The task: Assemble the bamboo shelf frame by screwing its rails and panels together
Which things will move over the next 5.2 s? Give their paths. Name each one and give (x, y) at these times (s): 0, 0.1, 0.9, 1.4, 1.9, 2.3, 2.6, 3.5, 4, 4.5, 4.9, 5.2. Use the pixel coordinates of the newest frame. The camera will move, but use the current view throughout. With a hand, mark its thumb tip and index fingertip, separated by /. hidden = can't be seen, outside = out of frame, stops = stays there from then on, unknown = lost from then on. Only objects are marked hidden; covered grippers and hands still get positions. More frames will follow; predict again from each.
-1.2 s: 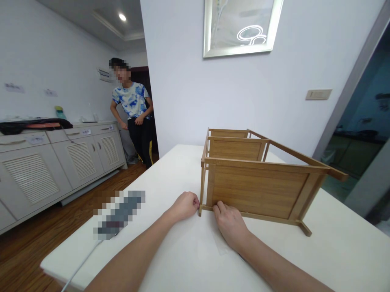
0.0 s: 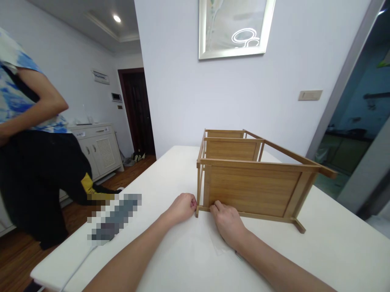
bamboo shelf frame: (244, 172) (244, 172) (244, 171) (242, 171) (243, 171) (237, 167) (228, 165) (214, 159) stops
silver L-shaped hex key: hidden hidden (238, 248) (238, 248) (238, 248) (238, 248) (238, 248) (238, 248) (241, 246) (243, 214) (237, 190) (247, 170)
left hand: (191, 206)/(195, 209) (191, 207)/(195, 208) (200, 205)/(204, 200) (202, 203)/(204, 202) (204, 205)/(205, 203) (204, 208)/(204, 206) (205, 207)/(203, 206) (234, 211)/(235, 221) (233, 214)/(242, 212) (243, 210)/(242, 224) (239, 188)/(236, 199) (244, 168)/(242, 179)
right hand: (218, 212)/(213, 214) (217, 211)/(213, 212) (255, 214)/(253, 220) (253, 210)/(251, 215) (253, 209)/(251, 216) (252, 209)/(251, 214) (248, 200)/(246, 206) (251, 240)/(242, 247) (257, 243)/(248, 243) (260, 218)/(250, 220) (254, 208)/(250, 206) (245, 213)/(244, 213)

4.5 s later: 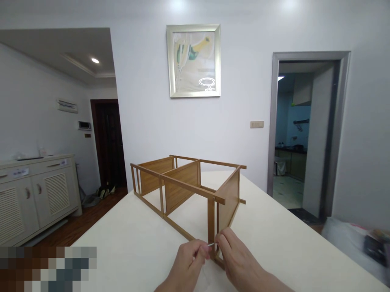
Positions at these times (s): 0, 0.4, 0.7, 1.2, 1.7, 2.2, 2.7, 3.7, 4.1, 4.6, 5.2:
silver L-shaped hex key: (209, 245) (199, 220) (203, 198) (208, 201) (210, 202) stops
left hand: (207, 241)/(210, 258) (199, 218)/(200, 229) (200, 197)/(200, 208) (203, 200)/(202, 216) (206, 201)/(203, 219) (211, 200)/(208, 212) (212, 201)/(208, 210) (213, 201)/(207, 208) (218, 202)/(208, 206) (216, 199)/(210, 207) (214, 207)/(216, 201)
right hand: (225, 246)/(216, 251) (219, 236)/(216, 234) (213, 244)/(213, 243) (213, 243)/(213, 247) (213, 242)/(214, 249) (213, 242)/(214, 249) (215, 237)/(216, 245) (224, 214)/(226, 193) stops

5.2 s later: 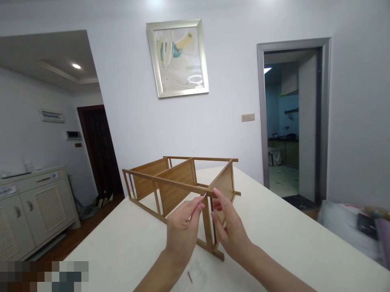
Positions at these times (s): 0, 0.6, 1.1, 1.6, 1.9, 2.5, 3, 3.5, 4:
left hand: (203, 205)/(205, 199) (202, 205)/(210, 197) (205, 200)/(210, 210) (200, 206)/(206, 209) (198, 209)/(204, 205) (200, 200)/(203, 220) (203, 201)/(206, 211) (198, 205)/(201, 215) (195, 206)/(200, 208)

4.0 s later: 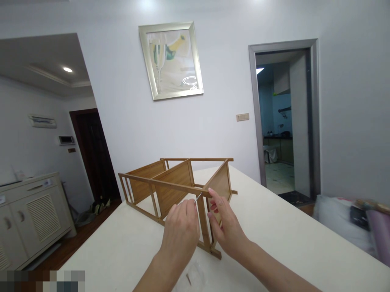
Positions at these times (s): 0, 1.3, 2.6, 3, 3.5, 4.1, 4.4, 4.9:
silver L-shaped hex key: (197, 199) (200, 236) (205, 232) (190, 235) (196, 255) (199, 259) (199, 259) (201, 261)
left hand: (190, 207)/(197, 209) (193, 232)/(201, 236) (200, 230)/(203, 243) (186, 233)/(190, 246) (190, 254)/(195, 270) (195, 262)/(197, 282) (196, 264)/(198, 285) (198, 269)/(198, 288)
right hand: (212, 211)/(210, 189) (213, 251)/(214, 256) (213, 228)/(208, 235) (214, 231)/(209, 235) (216, 246)/(212, 235) (220, 254)/(212, 233) (220, 256)/(213, 235) (221, 257)/(217, 239)

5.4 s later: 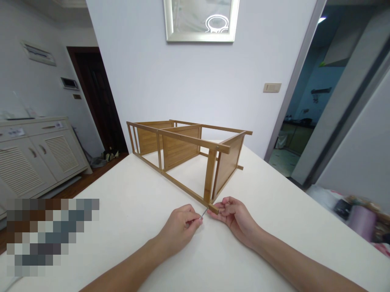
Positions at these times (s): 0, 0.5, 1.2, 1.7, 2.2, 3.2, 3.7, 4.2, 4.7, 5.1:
left hand: (199, 218)/(197, 231) (200, 218)/(198, 231) (199, 220)/(197, 234) (199, 219)/(199, 232) (200, 218)/(199, 231) (200, 220)/(202, 230) (200, 221)/(202, 231) (202, 221)/(203, 232) (203, 220)/(203, 231) (210, 219)/(205, 226)
right hand: (224, 215)/(225, 203) (218, 218)/(225, 206) (215, 214)/(226, 209) (216, 215)/(220, 202) (215, 213)/(215, 204) (220, 197)/(213, 207) stops

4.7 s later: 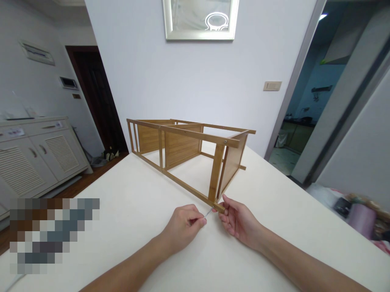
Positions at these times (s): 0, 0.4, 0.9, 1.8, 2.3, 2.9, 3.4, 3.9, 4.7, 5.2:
left hand: (203, 218)/(204, 229) (211, 217)/(206, 224) (211, 221)/(207, 223) (204, 221)/(202, 233) (204, 214)/(201, 226) (213, 217)/(209, 226) (205, 218)/(204, 209) (206, 217)/(199, 208) (208, 224)/(215, 221) (204, 221)/(210, 209)
right hand: (220, 195)/(215, 207) (220, 194)/(215, 207) (221, 194)/(216, 208) (220, 194)/(215, 209) (221, 193)/(214, 208) (221, 193)/(215, 208) (220, 195)/(214, 209) (221, 205)/(215, 209) (220, 203)/(218, 211) (219, 202)/(217, 209)

